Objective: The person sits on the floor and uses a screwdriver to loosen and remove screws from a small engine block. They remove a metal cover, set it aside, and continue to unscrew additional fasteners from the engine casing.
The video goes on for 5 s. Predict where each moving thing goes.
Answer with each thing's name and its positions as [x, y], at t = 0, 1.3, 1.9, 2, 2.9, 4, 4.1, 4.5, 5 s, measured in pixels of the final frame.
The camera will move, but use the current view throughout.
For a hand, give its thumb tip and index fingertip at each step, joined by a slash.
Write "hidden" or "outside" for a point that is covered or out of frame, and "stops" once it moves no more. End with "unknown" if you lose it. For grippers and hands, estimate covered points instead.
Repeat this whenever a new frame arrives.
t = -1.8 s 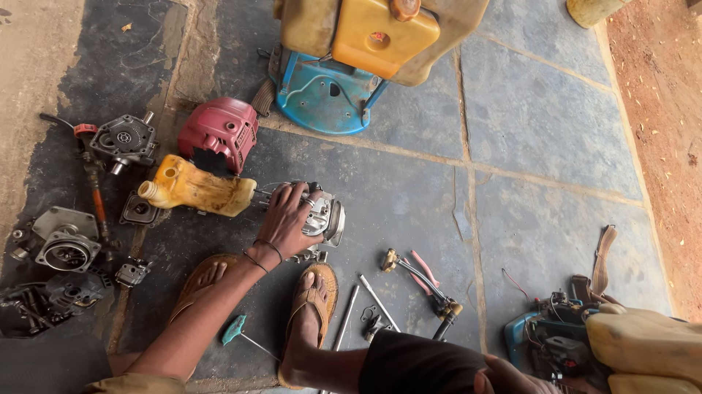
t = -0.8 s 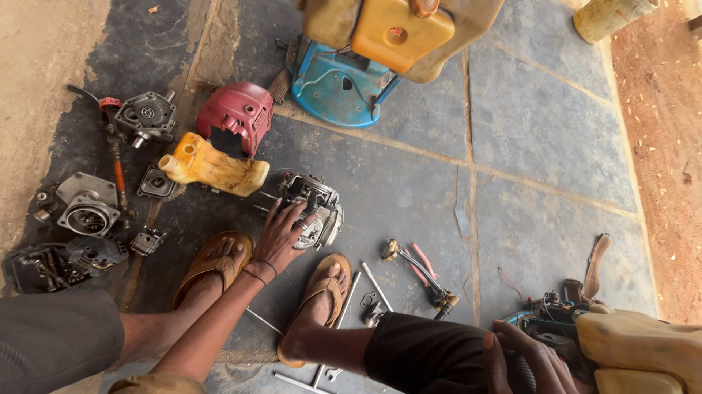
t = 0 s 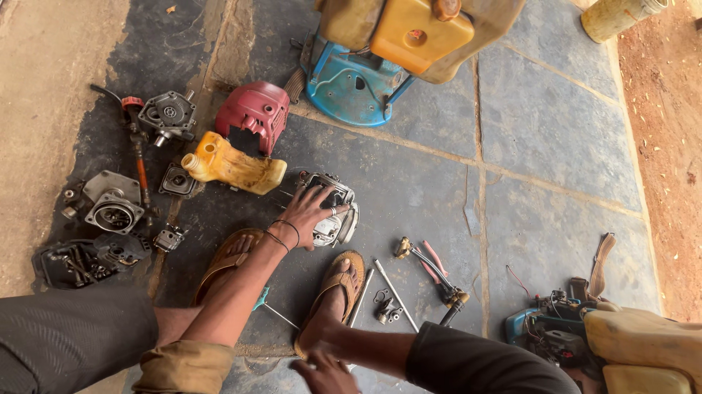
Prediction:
small metal engine block: [326, 209] [320, 202] [319, 201] [318, 199] [294, 197] [317, 202] [318, 204] [320, 207] [315, 208]
teal T-handle screwdriver: [270, 306] hidden [365, 254] [364, 251] [342, 228] [358, 238] [359, 239] [355, 241] [346, 248]
left hand: [310, 249]/[349, 205] [324, 235]/[347, 197] [327, 230]/[345, 195] [329, 228]/[346, 193] [304, 227]/[319, 192] [324, 231]/[345, 199] [324, 232]/[347, 200] [320, 237]/[349, 199] [312, 241]/[346, 202]
right hand: [295, 377]/[287, 362] [335, 273]/[344, 271] [387, 248]/[380, 243] [386, 248]/[381, 242] [349, 227]/[357, 225] [368, 235]/[373, 234] [370, 234]/[375, 234] [356, 242]/[354, 242] [365, 260]/[349, 246]

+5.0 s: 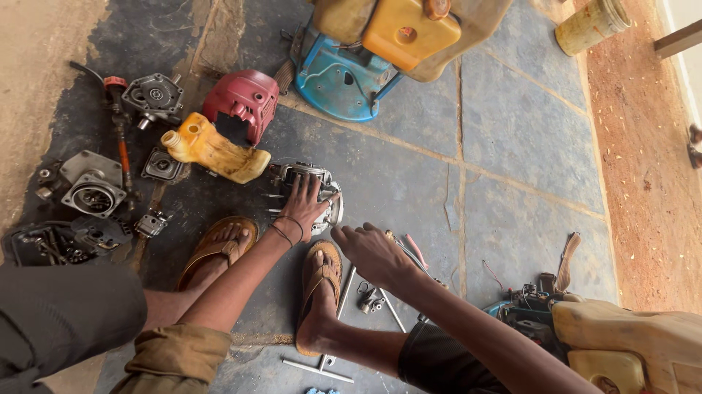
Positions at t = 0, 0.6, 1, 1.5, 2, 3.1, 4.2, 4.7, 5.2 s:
teal T-handle screwdriver: [340, 232] [353, 234] [361, 239] [348, 234] [354, 238] [348, 235] [347, 242] [349, 243] [348, 231]
left hand: [302, 229]/[338, 191] [309, 223]/[338, 188] [309, 222]/[337, 189] [310, 223]/[337, 188] [309, 222]/[337, 188] [307, 225]/[335, 188] [305, 231]/[338, 191] [307, 235]/[338, 189] [340, 230]/[346, 223]
right hand: [357, 245]/[342, 231] [337, 244]/[331, 219] [352, 238]/[371, 226] [354, 248]/[340, 230] [351, 233]/[344, 249] [363, 255]/[349, 234] [352, 253]/[346, 215] [356, 254]/[340, 227] [358, 247]/[348, 224]

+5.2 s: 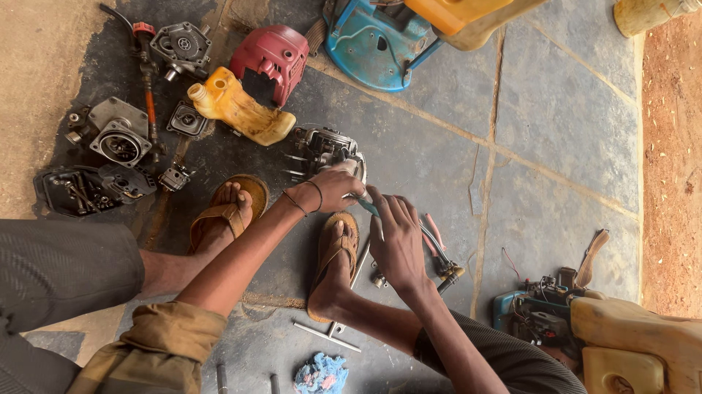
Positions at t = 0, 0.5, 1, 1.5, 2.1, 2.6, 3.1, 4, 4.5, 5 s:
teal T-handle screwdriver: [365, 205] [373, 200] [371, 202] [371, 203] [375, 204] [369, 209] [369, 202] [364, 202] [364, 199] [389, 187]
left hand: [356, 204]/[363, 197] [361, 198]/[355, 195] [361, 204]/[359, 199] [366, 204]/[357, 193] [365, 201]/[355, 194] [358, 197]/[364, 198] [368, 201]/[362, 189] [355, 198]/[358, 189] [343, 191]/[343, 190] [345, 193]/[346, 186]
right hand: [375, 221]/[366, 196] [390, 205]/[388, 192] [376, 218]/[367, 207] [384, 196]/[397, 180] [385, 203]/[392, 185] [386, 219]/[366, 184] [373, 205]/[393, 181] [367, 214]/[357, 200] [370, 214]/[358, 200] [392, 197]/[386, 178]

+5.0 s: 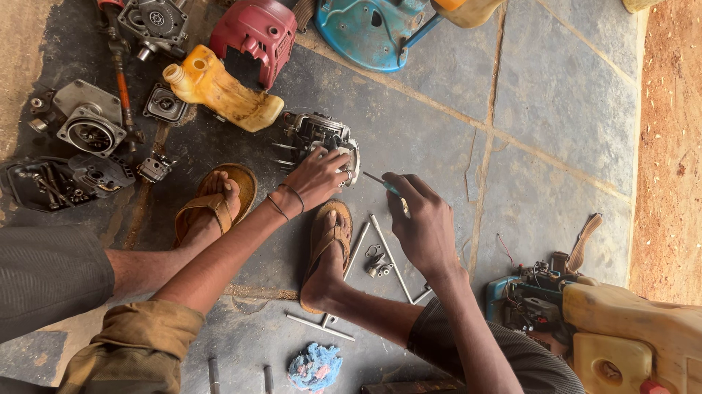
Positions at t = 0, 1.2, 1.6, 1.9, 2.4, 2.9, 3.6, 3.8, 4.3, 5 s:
small metal engine block: [321, 148] [325, 156] [324, 155] [324, 156] [322, 155] [325, 156] [323, 153] [325, 153] [324, 156] [310, 159]
teal T-handle screwdriver: [387, 186] [347, 189] [346, 190] [345, 189] [326, 197] [328, 193] [325, 190] [325, 190] [330, 192] [382, 209]
left hand: [339, 186]/[340, 180] [310, 192]/[326, 156] [313, 199]/[328, 146] [314, 204]/[335, 142] [321, 195]/[340, 141] [318, 196]/[341, 144] [323, 194]/[332, 168] [325, 192]/[335, 167] [323, 198]/[331, 168] [343, 200]/[333, 163]
right hand: [391, 197]/[384, 177] [347, 196]/[349, 180] [344, 193]/[346, 178] [346, 195]/[348, 180] [333, 230]/[329, 209] [327, 205]/[335, 189] [326, 203]/[324, 194] [325, 207]/[324, 194] [326, 201]/[330, 198] [384, 201]/[398, 198]

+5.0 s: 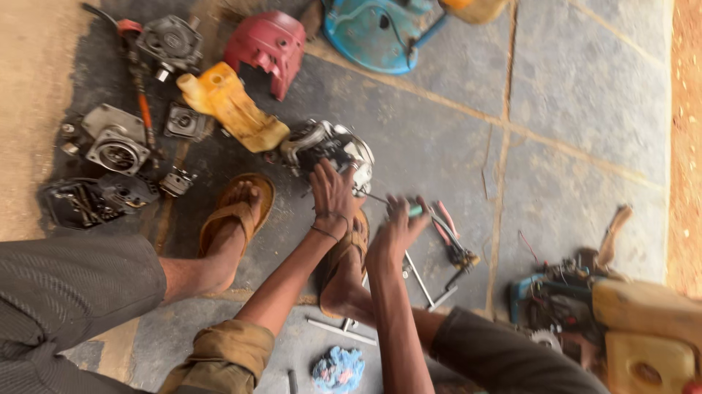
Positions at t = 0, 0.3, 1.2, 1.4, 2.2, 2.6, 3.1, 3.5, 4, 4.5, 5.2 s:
teal T-handle screwdriver: [400, 206] [388, 189] [394, 184] [395, 183] [402, 199] [399, 186] [409, 195] [410, 183] [402, 191] [410, 190] [412, 188]
left hand: [361, 197]/[349, 161] [361, 196]/[337, 156] [356, 195]/[356, 160] [357, 195]/[359, 155] [356, 207]/[364, 159] [354, 202]/[365, 156] [354, 204]/[365, 159] [354, 203]/[365, 156] stops
right hand: [402, 198]/[416, 194] [408, 185]/[415, 190] [419, 175]/[424, 178] [419, 175]/[422, 178] [411, 209]/[417, 199] [408, 203]/[402, 187] [413, 206]/[414, 201] [409, 205]/[412, 177] [408, 199]/[403, 195] [408, 202]/[415, 196] [412, 202]/[422, 183]

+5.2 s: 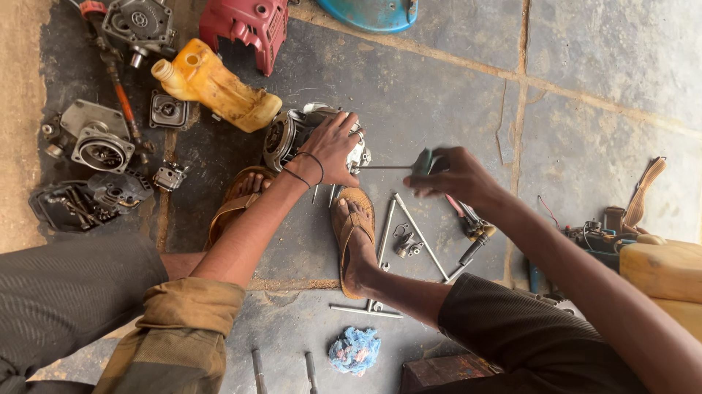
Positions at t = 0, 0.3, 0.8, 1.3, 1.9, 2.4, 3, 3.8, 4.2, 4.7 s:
teal T-handle screwdriver: [410, 166] [394, 172] [403, 169] [406, 162] [408, 169] [409, 165] [411, 168] [411, 162] [413, 171] [409, 165]
left hand: [352, 182]/[357, 133] [351, 183]/[356, 133] [348, 182]/[354, 135] [387, 170]/[387, 171] [392, 179]/[395, 164] [384, 177]/[376, 160] [386, 179]/[377, 167] [383, 170]/[385, 165] [385, 183]/[382, 160] [359, 174]/[358, 162]
right hand: [411, 181]/[421, 161] [405, 179]/[395, 165] [426, 174]/[409, 158] [423, 169]/[406, 144] [424, 172]/[422, 139] [425, 170]/[427, 130] [404, 188]/[403, 150] [414, 179]/[396, 137] [409, 179]/[410, 148] [426, 174]/[412, 164]

